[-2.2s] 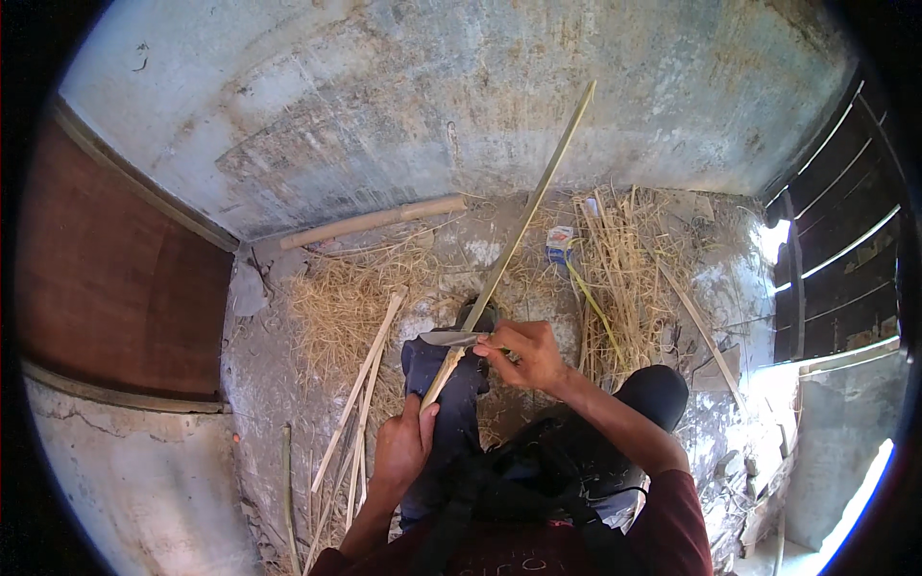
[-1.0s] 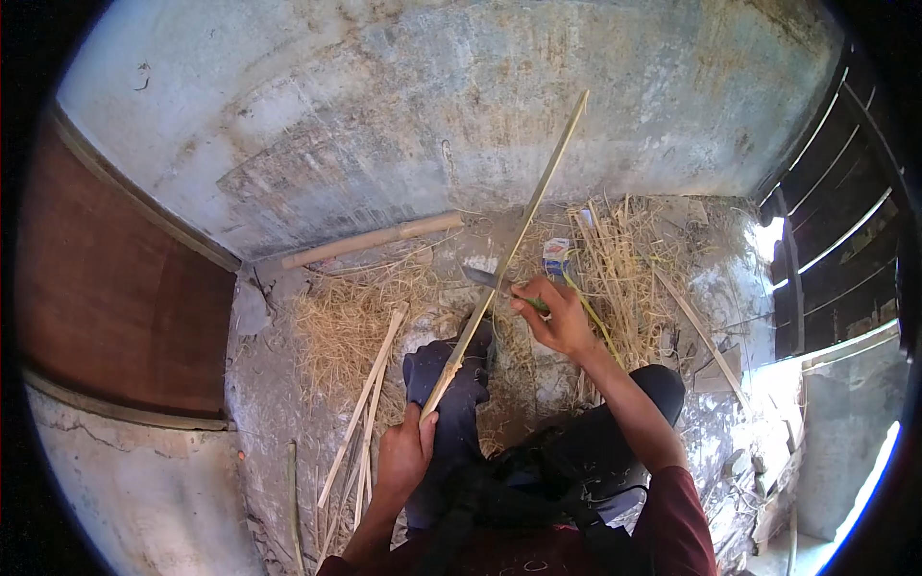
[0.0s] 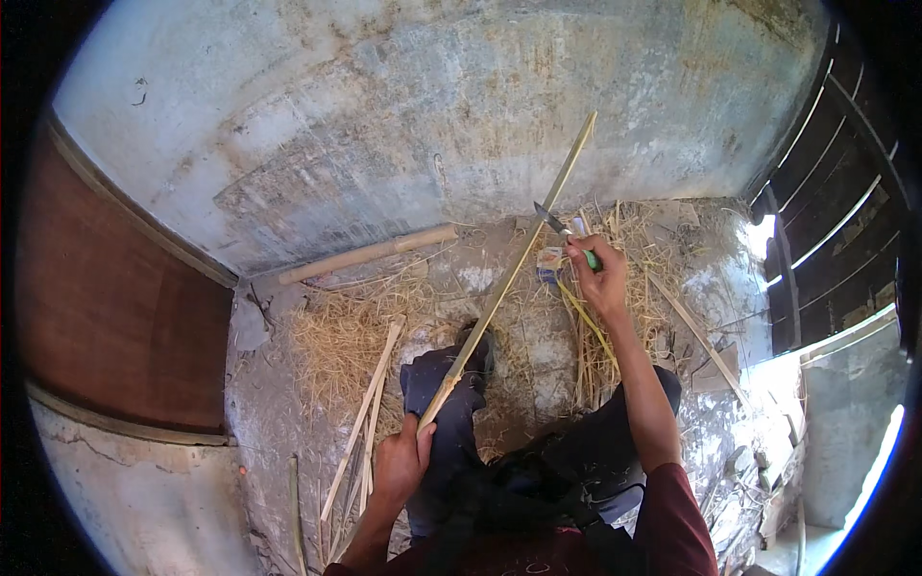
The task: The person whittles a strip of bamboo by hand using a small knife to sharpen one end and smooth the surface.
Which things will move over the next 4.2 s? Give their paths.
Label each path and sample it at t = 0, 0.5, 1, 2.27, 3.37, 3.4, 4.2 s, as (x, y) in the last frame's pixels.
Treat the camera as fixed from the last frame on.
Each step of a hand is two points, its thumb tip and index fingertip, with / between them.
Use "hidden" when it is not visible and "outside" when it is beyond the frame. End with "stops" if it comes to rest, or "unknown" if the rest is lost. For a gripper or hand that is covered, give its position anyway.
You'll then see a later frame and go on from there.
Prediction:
long bamboo strip: (511, 274) (525, 303) (518, 320) (492, 264) (493, 278) (492, 278) (483, 272)
small green-handled knife: (565, 233) (604, 220) (629, 215) (519, 307) (468, 357) (468, 358) (469, 337)
left hand: (431, 427)/(415, 431) (425, 453)/(409, 454) (405, 464)/(386, 464) (423, 422)/(425, 439) (445, 423)/(430, 431) stops
right hand: (571, 249)/(573, 246) (608, 234)/(611, 235) (633, 230)/(635, 231) (527, 320)/(535, 306) (481, 370)/(486, 363) (481, 370)/(486, 364) (482, 344)/(482, 339)

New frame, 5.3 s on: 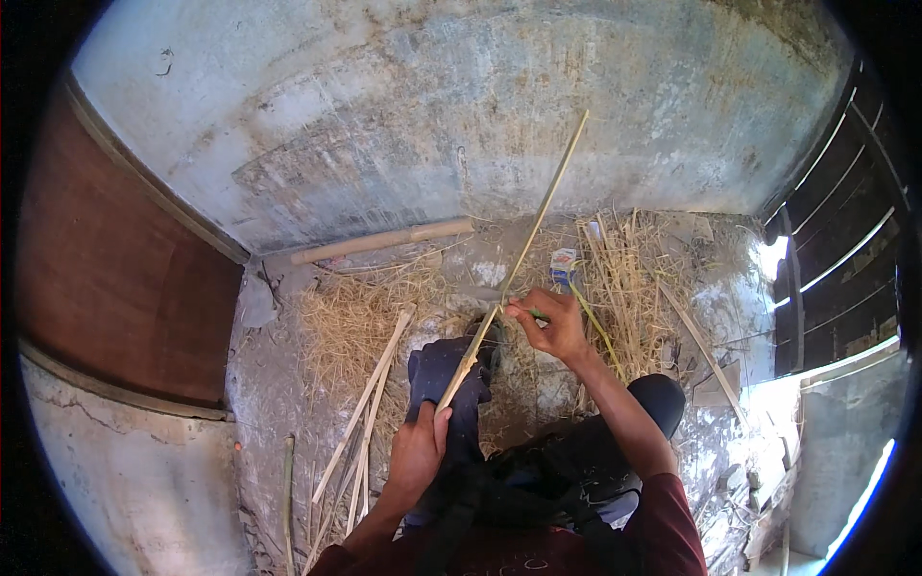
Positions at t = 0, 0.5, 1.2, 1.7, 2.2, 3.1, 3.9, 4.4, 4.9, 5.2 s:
long bamboo strip: (517, 264) (533, 268) (535, 293) (532, 302) (524, 324) (507, 271) (505, 262) (502, 261) (507, 263) (511, 260)
small green-handled knife: (510, 302) (565, 250) (553, 264) (600, 236) (640, 222) (603, 234) (474, 349) (474, 351) (476, 359) (465, 387)
left hand: (447, 412)/(434, 418) (452, 417)/(439, 423) (441, 431)/(425, 433) (434, 439)/(417, 439) (408, 457)/(392, 456) (423, 419)/(424, 441) (433, 414)/(436, 434) (438, 416)/(435, 433) (444, 419)/(436, 435) (447, 420)/(436, 435)
right hand: (511, 311)/(517, 307) (568, 259)/(570, 259) (560, 278)/(567, 275) (609, 248)/(615, 254) (646, 235)/(650, 243) (605, 255)/(611, 250) (486, 364)/(490, 352) (486, 362)/(493, 343) (485, 375)/(493, 351) (479, 392)/(489, 378)

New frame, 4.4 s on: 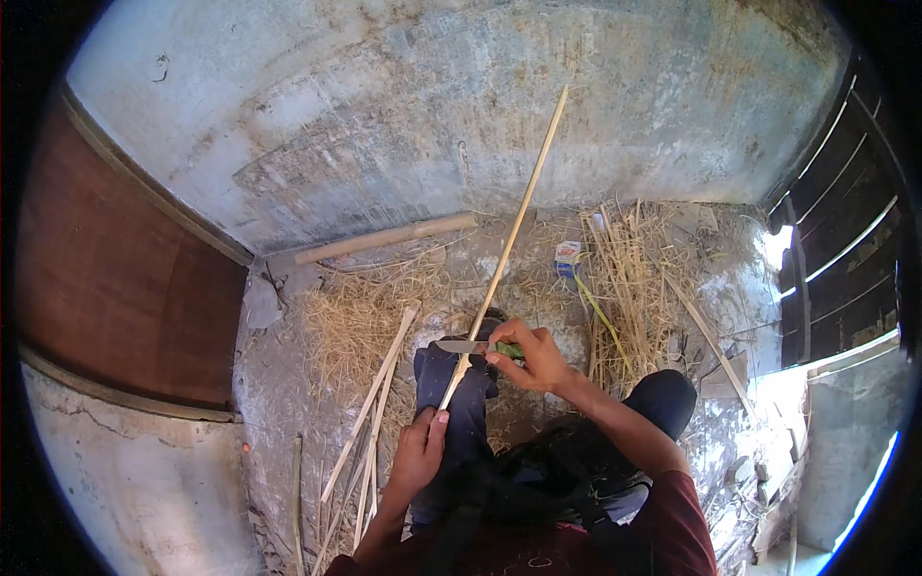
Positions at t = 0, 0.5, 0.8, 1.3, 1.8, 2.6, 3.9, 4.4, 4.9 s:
small green-handled knife: (478, 347) (480, 355) (470, 384) (472, 369) (471, 368) (467, 360) (562, 279) (469, 373) (471, 375)
right hand: (491, 357)/(497, 338) (489, 371)/(498, 347) (484, 388)/(493, 374) (483, 380)/(497, 372) (480, 378)/(496, 374) (476, 368)/(492, 368) (550, 296)/(557, 298) (484, 385)/(493, 375) (486, 385)/(494, 376)

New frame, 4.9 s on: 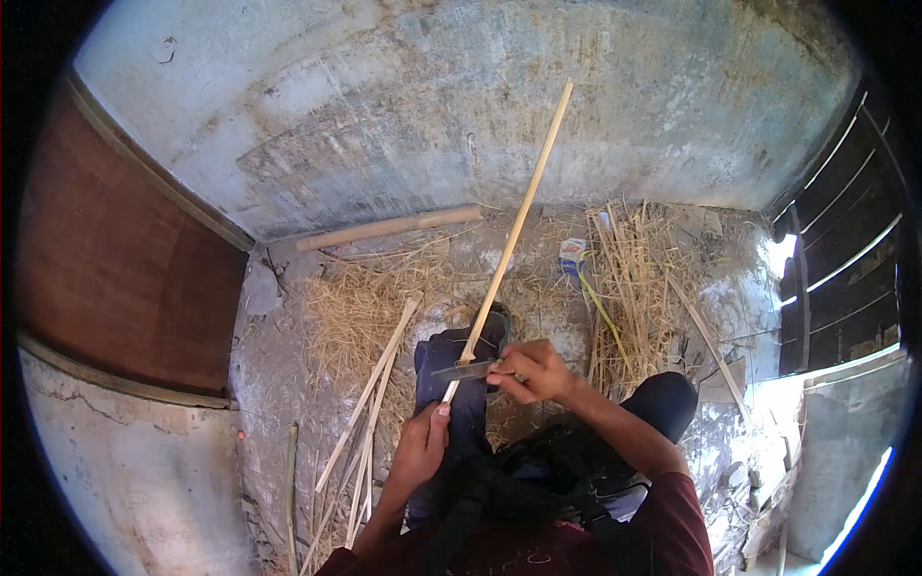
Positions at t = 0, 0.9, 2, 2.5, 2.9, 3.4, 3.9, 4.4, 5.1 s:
long bamboo strip: (507, 251) (507, 251) (515, 254) (508, 254) (492, 245) (486, 247) (504, 263) (488, 283) (516, 342)
small green-handled knife: (475, 370) (478, 343) (482, 329) (476, 322) (467, 313) (494, 264) (503, 295) (498, 314) (525, 333)
left hand: (443, 407)/(447, 425) (453, 411)/(446, 421) (453, 411)/(447, 416) (447, 408)/(445, 414) (438, 405)/(437, 413) (427, 411)/(428, 417) (423, 435)/(429, 437) (412, 453)/(417, 458) (407, 478)/(408, 479)
right hand: (490, 381)/(499, 372) (491, 356)/(502, 352) (494, 342)/(506, 338) (486, 332)/(500, 331) (481, 318)/(492, 319) (503, 273)/(520, 275) (509, 313)/(531, 300) (494, 331)/(518, 298) (532, 358)/(537, 327)

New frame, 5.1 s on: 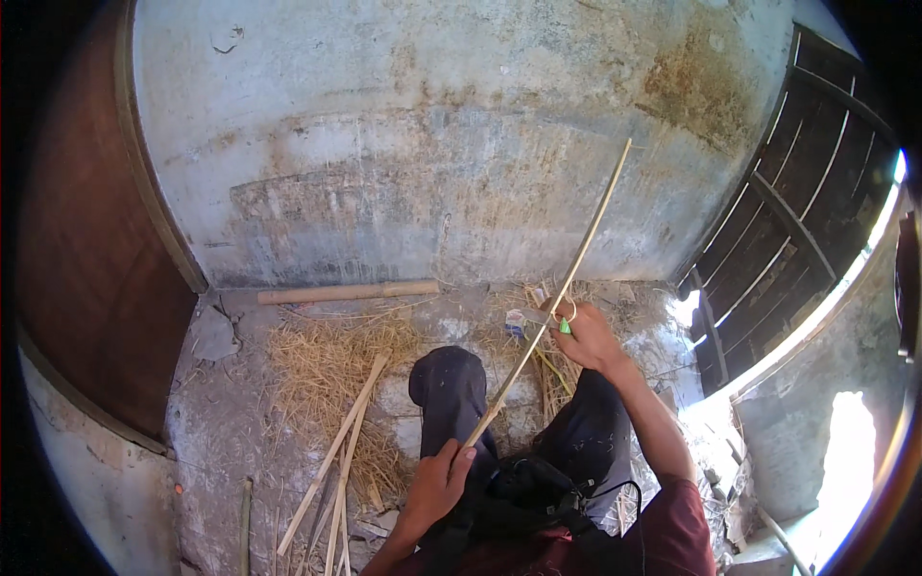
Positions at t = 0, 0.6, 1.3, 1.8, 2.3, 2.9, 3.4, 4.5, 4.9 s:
long bamboo strip: (553, 312) (556, 302) (552, 302) (544, 290) (530, 317) (462, 288) (505, 291) (381, 266) (399, 221)
small green-handled knife: (547, 318) (545, 315) (540, 314) (530, 304) (576, 197) (558, 287) (575, 295) hidden hidden
left hand: (469, 450)/(461, 460) (465, 455)/(455, 464) (466, 459)/(454, 465) (460, 454)/(448, 462) (435, 475)/(428, 483) (411, 461)/(423, 485) (431, 464)/(440, 489) (368, 422)/(383, 452) (386, 316)/(394, 352)
right hand: (555, 332)/(554, 315) (560, 319)/(561, 315) (562, 322)/(557, 307) (557, 310)/(554, 291) (590, 218)/(586, 213) (540, 292)/(527, 276) (551, 293)/(538, 286) (573, 506)/(570, 507) (586, 488)/(582, 493)

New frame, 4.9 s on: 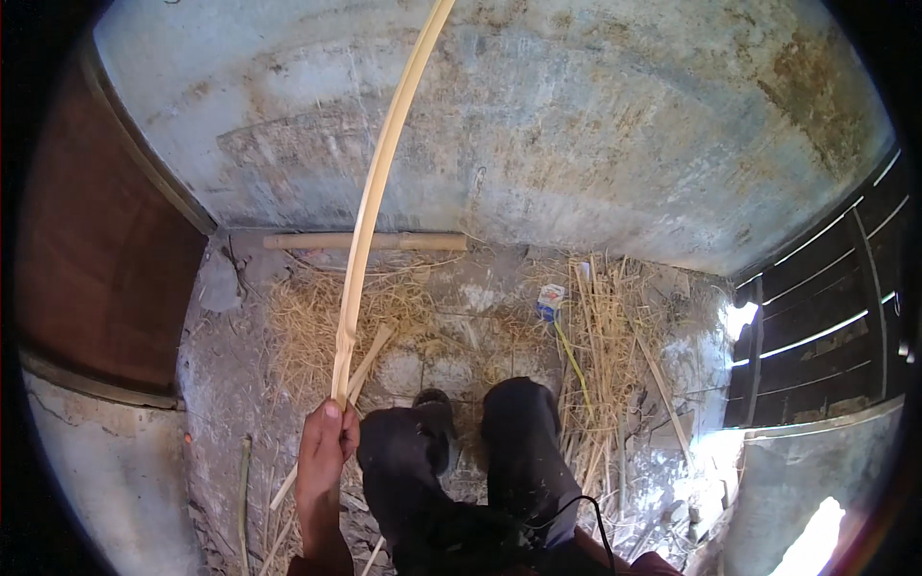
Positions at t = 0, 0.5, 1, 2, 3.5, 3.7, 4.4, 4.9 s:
long bamboo strip: (363, 230) (434, 328) (499, 409) (551, 522) (533, 510) (521, 513) (525, 510) (528, 509)
small green-handled knife: hidden hidden (664, 416) (576, 513) (551, 543) (543, 553) (539, 562) (541, 563)
left hand: (328, 400)/(345, 432) (361, 536)/(375, 539) (409, 554)/(420, 566) outside/(483, 555) (509, 570)/(496, 558) (507, 572)/(489, 556) (503, 571)/(485, 546) (506, 574)/(492, 544)
right hand: (570, 506)/(566, 508) (578, 468)/(571, 472) (644, 424)/(635, 408) (548, 537)/(529, 523) (559, 551)/(572, 547) (554, 560)/(567, 557) (551, 566)/(561, 565) (553, 568)/(565, 568)

